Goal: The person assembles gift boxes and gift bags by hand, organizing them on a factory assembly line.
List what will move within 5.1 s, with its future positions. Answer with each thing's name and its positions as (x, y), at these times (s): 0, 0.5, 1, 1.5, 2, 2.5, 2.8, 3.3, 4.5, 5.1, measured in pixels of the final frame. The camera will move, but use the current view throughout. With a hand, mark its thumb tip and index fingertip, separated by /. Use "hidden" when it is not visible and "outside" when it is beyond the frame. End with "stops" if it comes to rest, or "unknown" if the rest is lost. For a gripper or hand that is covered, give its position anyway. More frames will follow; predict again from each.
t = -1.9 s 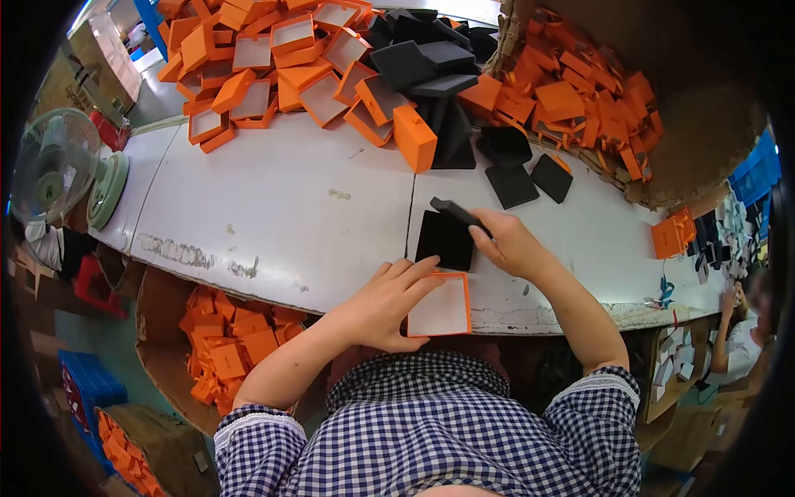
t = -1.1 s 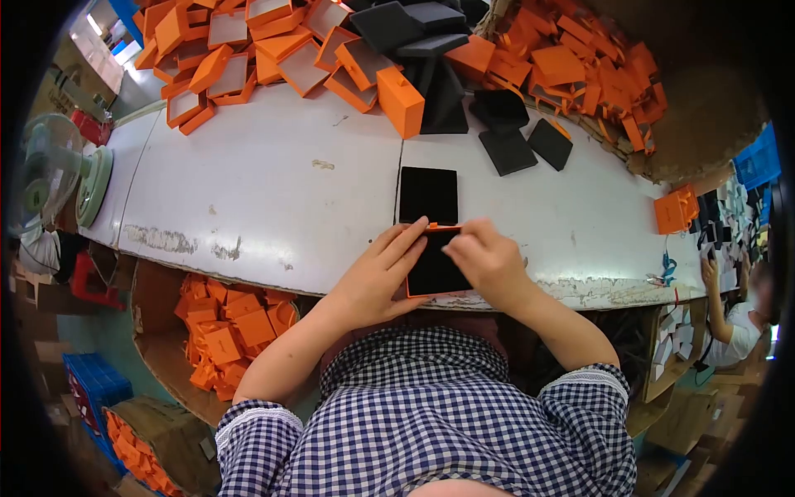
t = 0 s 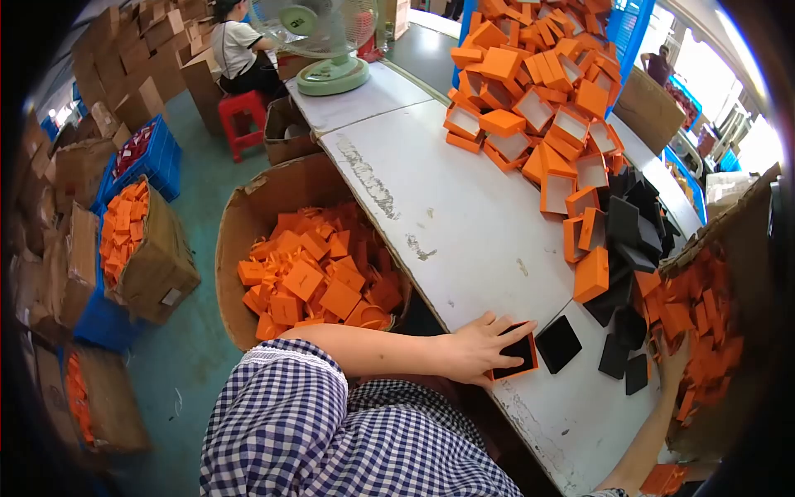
orange box tray: (512, 352) (505, 357) (495, 358) (496, 353) (519, 374) (503, 396) hidden hidden hidden hidden
black foam insert: (512, 352) (505, 357) (495, 358) (496, 353) (518, 373) hidden hidden hidden hidden hidden
orange sleeve with ribbon handles: hidden (673, 315) (574, 411) (552, 427) (559, 423) (509, 399) hidden hidden hidden hidden
black foam insert: (558, 344) (558, 344) (558, 344) (558, 344) (558, 344) (558, 344) (558, 344) (554, 386) (601, 378) (601, 378)
orange box tray: (591, 275) (591, 275) (591, 275) (591, 275) (591, 275) (591, 275) (591, 275) (582, 284) (527, 383) (527, 375)
black foam insert: hidden hidden hidden hidden hidden hidden hidden hidden (550, 343) (534, 373)
left hand: (491, 382)/(521, 363) (486, 380)/(515, 347) (472, 377)/(511, 348) (476, 375)/(514, 337) (485, 404)/(534, 322) (481, 432)/(539, 355) (473, 352)/(515, 257) (576, 302)/(607, 262) (492, 399)/(546, 354) (500, 390)/(544, 350)
right hand: (668, 338)/(685, 327) (682, 317)/(686, 309) (544, 428)/(553, 409) (560, 386)/(566, 383) (539, 454)/(568, 442) (485, 436)/(519, 405) (539, 372)/(586, 337) (539, 405)/(570, 378) (553, 373)/(564, 349) (531, 382)/(544, 374)

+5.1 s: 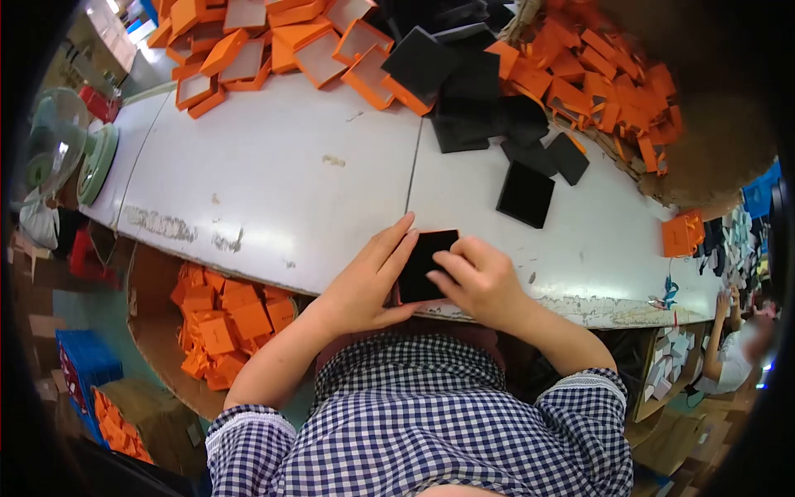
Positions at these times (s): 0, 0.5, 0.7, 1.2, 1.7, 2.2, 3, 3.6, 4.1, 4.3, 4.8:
black foam insert: (525, 194) (525, 194) (525, 194) (525, 194) (525, 194) (525, 194) (525, 194) (525, 194) (525, 194) (525, 194) (507, 198)
orange box tray: (429, 267) (422, 275) (426, 273) (418, 265) (434, 251) (410, 252) (372, 256) (427, 308) (417, 315) (310, 324) hidden
black foam insert: (429, 265) (426, 271) (429, 269) (421, 261) (431, 251) (407, 251) (373, 256) (425, 308) hidden hidden hidden
orange sleeve with ribbon handles: hidden hidden hidden hidden (547, 247) (519, 299) (498, 303) (501, 297) (426, 314) (316, 323) hidden
left hand: (412, 306)/(418, 233) (422, 309)/(431, 282) (436, 305)/(442, 286) (420, 293)/(420, 287) (422, 288)/(431, 274) (392, 289)/(393, 281) (378, 288)/(362, 229) (416, 354)/(428, 254) (434, 375)/(419, 253) (325, 379)/(299, 266) (231, 101)/(190, 74)
right hand: (436, 275)/(440, 258) (568, 112)/(571, 92) (573, 104)/(579, 92) (600, 105)/(605, 91) (572, 251)/(568, 218) (521, 288)/(497, 255) (467, 251)/(473, 239) (510, 343)/(538, 300) (438, 360)/(461, 312) (445, 345)/(451, 235) (503, 224)/(528, 177)

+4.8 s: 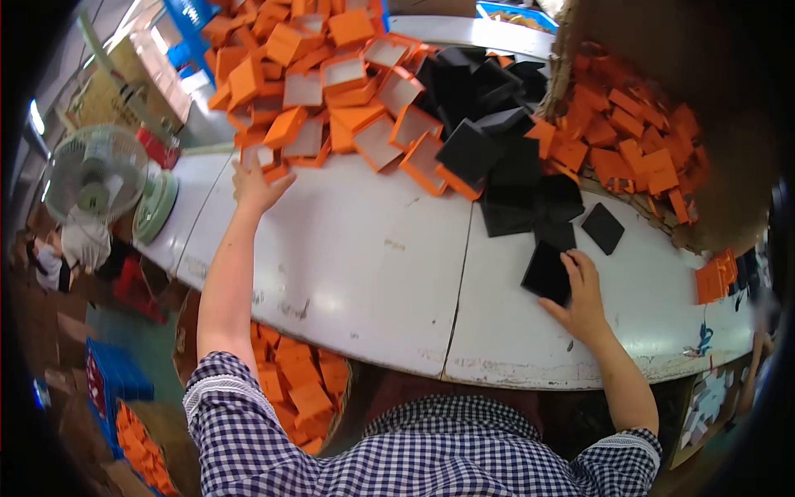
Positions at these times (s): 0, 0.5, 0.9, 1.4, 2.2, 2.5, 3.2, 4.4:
black foam insert: (548, 273) (548, 272) (485, 337) (483, 345) (475, 336) (471, 336) (466, 337) (426, 333)
orange box tray: (261, 159) (258, 182) (479, 344) (480, 345) (474, 337) (469, 338) (464, 336) (424, 330)
orange sleeve with ribbon handles: hidden hidden hidden hidden hidden (640, 217) (548, 335) (546, 340)
left hand: (294, 177)/(254, 145) (267, 197)/(245, 185) (463, 376)/(461, 296) (470, 372)/(475, 312) (473, 383)/(463, 364) (471, 375)/(456, 368) (460, 366)/(464, 319) (425, 364)/(401, 297)
right hand: (544, 298)/(566, 254) (542, 299)/(564, 255) (489, 369)/(487, 322) (469, 395)/(483, 344) (605, 166)/(623, 150) (629, 218)/(635, 189) (575, 321)/(570, 293) (553, 370)/(571, 350)

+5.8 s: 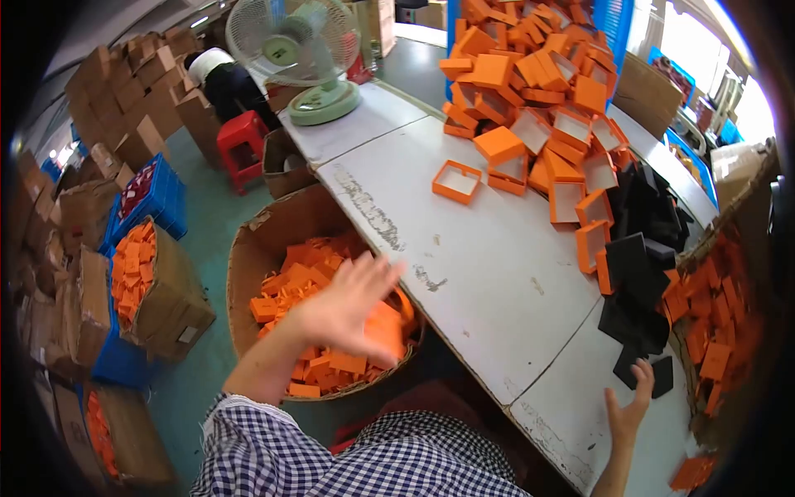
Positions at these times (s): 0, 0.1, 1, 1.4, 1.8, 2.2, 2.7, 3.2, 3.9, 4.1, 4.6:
orange box tray: (457, 181) (457, 181) (519, 342) (564, 393) (561, 392) (564, 392) (563, 380) (539, 365) (530, 364) (541, 352) (556, 420)
black foam insert: (629, 368) (629, 368) (619, 391) (561, 392) (560, 391) (562, 391) (562, 380) (536, 364) (529, 364) (538, 344) (553, 419)
orange sleeve with ribbon handles: hidden hidden hidden hidden hidden (697, 334) (679, 363) (600, 414) (598, 417) (597, 420) (595, 440)
left hand: (388, 356)/(397, 262) (418, 312)/(407, 225) (491, 363)/(525, 306) (528, 411)/(571, 369) (527, 409)/(563, 395) (530, 406)/(559, 407) (532, 408)/(559, 398) (507, 397)/(552, 349) (506, 385)/(517, 353) (521, 379)/(533, 335) (509, 449)/(563, 394)
right hand: (605, 395)/(634, 366) (604, 396)/(631, 370) (645, 383)/(643, 379) (570, 386)/(594, 369) (594, 396)/(629, 368) (685, 328)/(701, 342) (666, 383)/(693, 363) (590, 420)/(616, 394) (601, 420)/(613, 417) (577, 450)/(603, 442) (583, 474)/(617, 451)

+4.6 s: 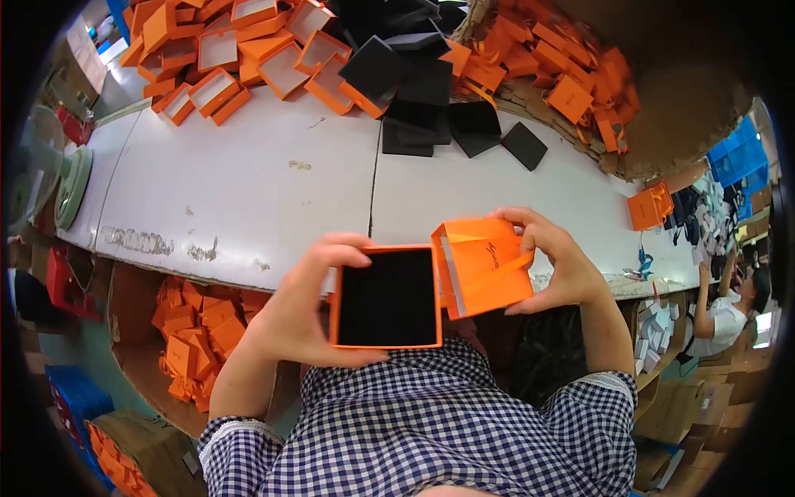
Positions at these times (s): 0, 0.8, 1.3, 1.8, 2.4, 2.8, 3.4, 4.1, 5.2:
orange sleeve with ribbon handles: (484, 266) (382, 308) hidden hidden hidden hidden hidden hidden hidden
black foam insert: (475, 127) (475, 127) (479, 129) (457, 198) (439, 263) (430, 251) (424, 259) (407, 246) (360, 256)
orange box tray: (214, 92) (214, 92) (214, 92) (213, 99) (429, 265) (439, 251) (435, 255) (415, 241) (358, 256)
orange sleeve with ribbon handles: hidden hidden hidden hidden (631, 136) (631, 136) (615, 125) (594, 143) (462, 255)
left hand: (378, 356)/(368, 262) (386, 369)/(341, 232) (209, 177)/(177, 119) (210, 116)/(201, 117) (414, 293)/(415, 221) (414, 290)/(415, 226) (417, 291)/(444, 275) (394, 286)/(418, 267) (355, 293)/(336, 240)
right hand: (508, 309)/(526, 260) (401, 353)/(402, 291) (462, 148)/(486, 123) (456, 238)/(465, 191) (442, 305)/(433, 261) (431, 327)/(427, 269) (598, 142)/(623, 127) (600, 156)/(602, 139) (436, 209)/(445, 197)

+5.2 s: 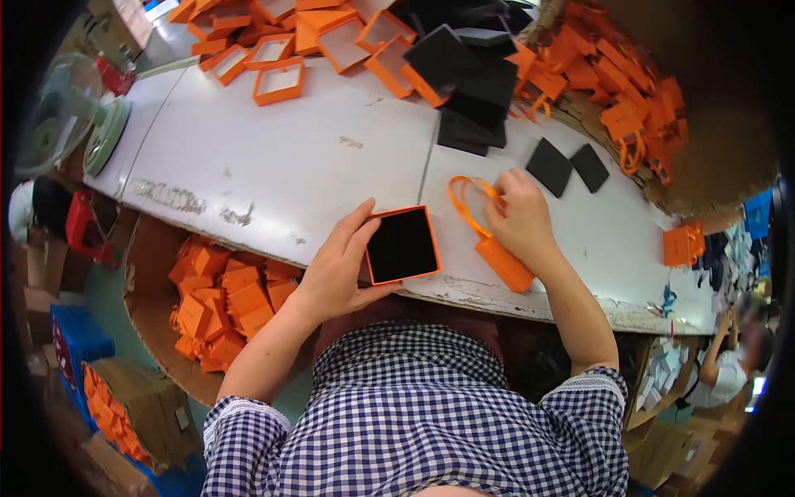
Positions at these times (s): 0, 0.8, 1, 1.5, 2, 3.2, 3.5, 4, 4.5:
black foam insert: (401, 245) (425, 284) (418, 288) hidden hidden hidden hidden hidden hidden
orange box tray: (401, 245) (431, 282) (421, 286) (369, 305) hidden hidden hidden hidden hidden
orange sleeve with ribbon handles: (506, 261) (504, 285) (483, 290) (377, 301) hidden hidden hidden hidden hidden
black foam insert: (549, 166) (549, 166) (549, 166) (549, 166) (532, 181) (441, 263) (450, 258) (446, 223) (516, 159)
orange box tray: (278, 82) (278, 82) (278, 82) (278, 82) (278, 82) (436, 272) (446, 265) (442, 225) (516, 159)
left hand: (389, 281)/(381, 224) (414, 327)/(424, 253) (421, 335)/(431, 240) (382, 358)/(363, 246) (299, 146)/(250, 86) (428, 302)/(429, 238) (441, 301)/(447, 244) (432, 262)/(433, 216) (539, 461)/(560, 474)
right hand: (484, 209)/(494, 199) (514, 327)/(538, 287) (492, 336)/(519, 295) (401, 359)/(384, 283) (518, 218)/(535, 174) (445, 299)/(446, 247) (443, 307)/(443, 267) (460, 300)/(470, 258) (628, 129)/(655, 125)

